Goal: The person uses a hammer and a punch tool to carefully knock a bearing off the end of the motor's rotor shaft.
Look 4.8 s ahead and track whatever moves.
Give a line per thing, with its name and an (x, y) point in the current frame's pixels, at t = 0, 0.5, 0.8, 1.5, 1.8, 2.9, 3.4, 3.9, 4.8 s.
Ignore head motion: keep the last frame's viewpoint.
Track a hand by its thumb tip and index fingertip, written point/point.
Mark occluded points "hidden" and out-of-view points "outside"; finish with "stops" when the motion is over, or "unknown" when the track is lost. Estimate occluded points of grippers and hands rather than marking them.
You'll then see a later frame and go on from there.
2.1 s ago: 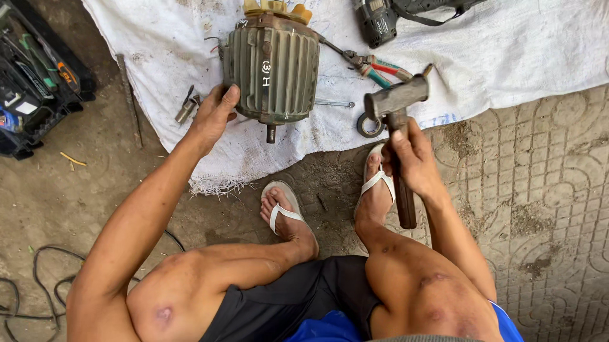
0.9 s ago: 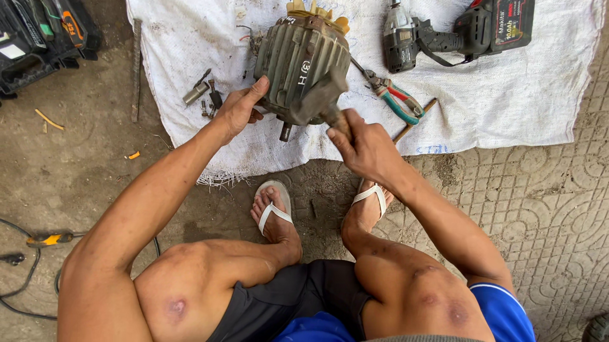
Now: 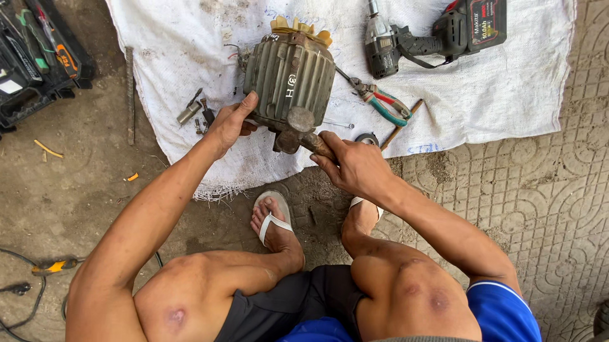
ribbed grey-green electric motor: (289, 80) (289, 81) (288, 81) (284, 83) (281, 82) (276, 88) (274, 92) (273, 92) (287, 86)
hammer with wooden handle: (314, 143) (344, 121) (333, 127) (368, 130) (364, 127) (356, 144) (336, 152) (319, 166) (309, 139)
left hand: (257, 96)/(260, 114) (259, 96)/(262, 111) (255, 95)/(259, 112) (250, 95)/(260, 97) (246, 94)/(257, 96) (242, 99)/(251, 100) (243, 99)/(248, 106) (241, 104)/(245, 113) (239, 107)/(243, 109)
right hand: (318, 165)/(323, 144) (340, 144)/(345, 126) (332, 147)/(336, 129) (366, 150)/(367, 132) (363, 141)/(366, 124) (355, 156)/(356, 143) (338, 165)/(338, 150) (320, 175)/(319, 161) (317, 164)/(310, 128)

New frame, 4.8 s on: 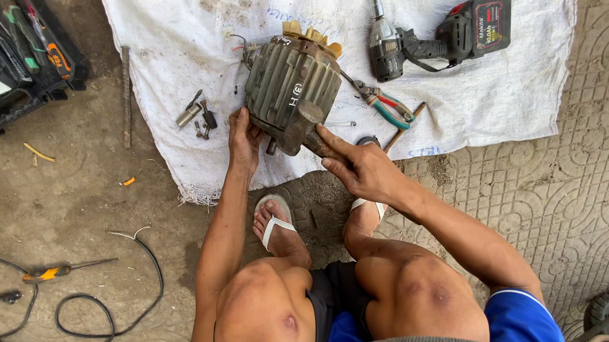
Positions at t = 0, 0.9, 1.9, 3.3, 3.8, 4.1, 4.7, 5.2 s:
ribbed grey-green electric motor: (292, 87) (293, 89) (282, 94) (285, 98) (287, 97) (299, 95) (299, 91) (298, 98)
hammer with wooden handle: (319, 143) (319, 151) (370, 139) (347, 152) (355, 156) (374, 151) (299, 130) (293, 107)
left hand: (243, 109)/(247, 111) (243, 111)/(249, 108) (241, 117)/(252, 108) (238, 117)/(250, 110) (241, 120)/(252, 112) (279, 141)/(245, 109) (309, 152)/(242, 110) (312, 155)/(244, 116)
right hand: (327, 168)/(319, 132) (326, 173)/(316, 136) (368, 155)/(368, 131) (350, 164)/(345, 143) (359, 173)/(357, 152) (376, 168)/(377, 147) (309, 156)/(298, 117) (295, 129)/(285, 81)

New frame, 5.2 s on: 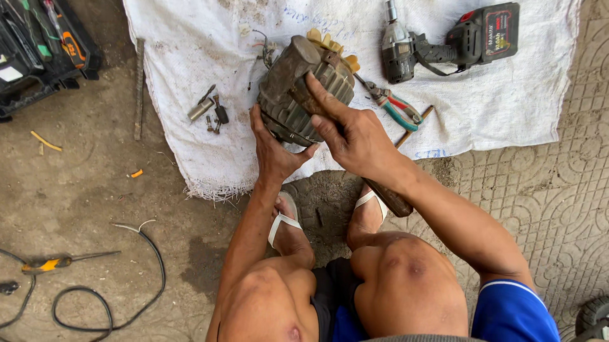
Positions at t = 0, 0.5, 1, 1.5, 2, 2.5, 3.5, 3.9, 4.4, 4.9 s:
ribbed grey-green electric motor: (309, 93) (308, 88) (309, 92) (308, 95) (309, 96) (302, 97) (300, 103) (299, 107) (302, 102) (300, 108)
hammer with wooden handle: (310, 98) (292, 123) (300, 129) (309, 114) (302, 136) (293, 135) (305, 137) (314, 117) (300, 148) (306, 152)
left hand: (319, 150)/(256, 108) (313, 145)/(258, 111) (315, 145)/(255, 109) (319, 151)/(255, 117) (311, 148)/(256, 117) (296, 141)/(252, 124) (308, 153)/(252, 131) (316, 161)/(252, 134) (302, 155)/(252, 131) (307, 161)/(256, 132)
right hand: (311, 119)/(304, 72) (303, 148)/(289, 113) (307, 152)/(293, 121) (313, 140)/(303, 98) (308, 158)/(298, 130) (303, 162)/(288, 126) (311, 162)/(298, 124) (322, 146)/(311, 104) (310, 170)/(295, 139) (312, 177)/(299, 138)

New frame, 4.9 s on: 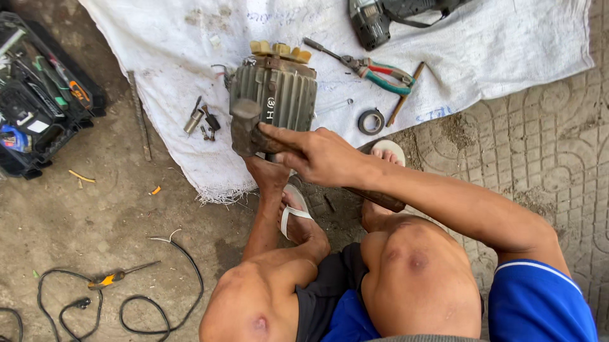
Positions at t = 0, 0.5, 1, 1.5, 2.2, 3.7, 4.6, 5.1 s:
hammer with wooden handle: (271, 141) (352, 150) (351, 143) (336, 152) (335, 157) (354, 141) stops
left hand: (290, 150)/(239, 133) (303, 152)/(237, 136) (307, 153)/(239, 137) (305, 156)/(238, 139) (302, 159)/(235, 136) (251, 147)/(236, 134) (241, 67)/(236, 89) (232, 82)/(245, 103)
right hand: (281, 163)/(263, 129) (361, 159)/(354, 137) (364, 149)/(358, 129) (348, 156)/(340, 139) (343, 161)/(335, 145) (337, 122)/(338, 105) (298, 105)/(317, 101) (286, 107)/(312, 83)

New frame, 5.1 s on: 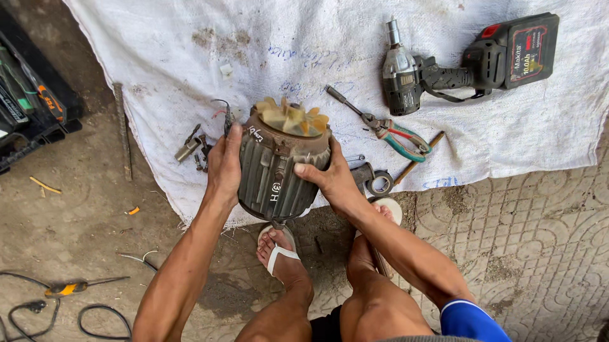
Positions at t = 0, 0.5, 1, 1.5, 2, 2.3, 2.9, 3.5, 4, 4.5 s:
ribbed grey-green electric motor: (283, 163) (284, 96) (283, 83) (281, 90) (280, 88) (281, 90) (282, 93) (280, 96) (278, 105) (278, 110)
hammer with wooden handle: (360, 193) (360, 193) (358, 188) (359, 163) (346, 153) (348, 151) (352, 146) (357, 143) (358, 165) (365, 172)
left hand: (237, 130)/(247, 149) (229, 53)/(253, 73) (239, 136)/(247, 136) (265, 134)/(260, 119) (259, 136)/(253, 119) (261, 139)/(256, 120) (260, 141)/(259, 129) (256, 144)/(253, 129) (240, 142)/(246, 122) (281, 176)/(223, 140)
right hand: (294, 171)/(323, 133) (309, 77)/(314, 66) (342, 206)/(368, 192) (351, 194)/(359, 166) (346, 180)/(347, 143) (348, 178)/(347, 140) (353, 175)/(354, 137) (355, 170)/(361, 133) (356, 188)/(365, 157) (364, 189)/(369, 166)

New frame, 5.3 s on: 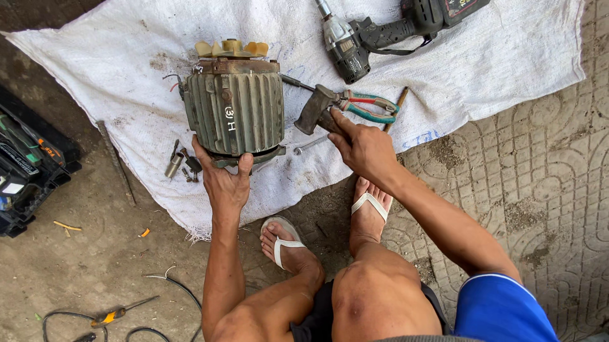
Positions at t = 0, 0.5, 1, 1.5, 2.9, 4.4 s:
ribbed grey-green electric motor: (233, 107) (234, 107) (234, 110) (232, 114) (221, 98) (237, 99)
hammer with wooden handle: (331, 123) (324, 130) (330, 120) (319, 131) (180, 149) (172, 173)
left hand: (249, 156)/(189, 137) (251, 156)/(190, 137) (250, 158)/(187, 140) (250, 163)/(186, 144) (236, 152)/(216, 137) (243, 162)/(222, 147)
right hand: (334, 142)/(333, 117) (327, 150)/(327, 126) (332, 139)/(333, 114) (325, 148)/(324, 127) (206, 180)/(181, 151) (200, 197)/(203, 183)

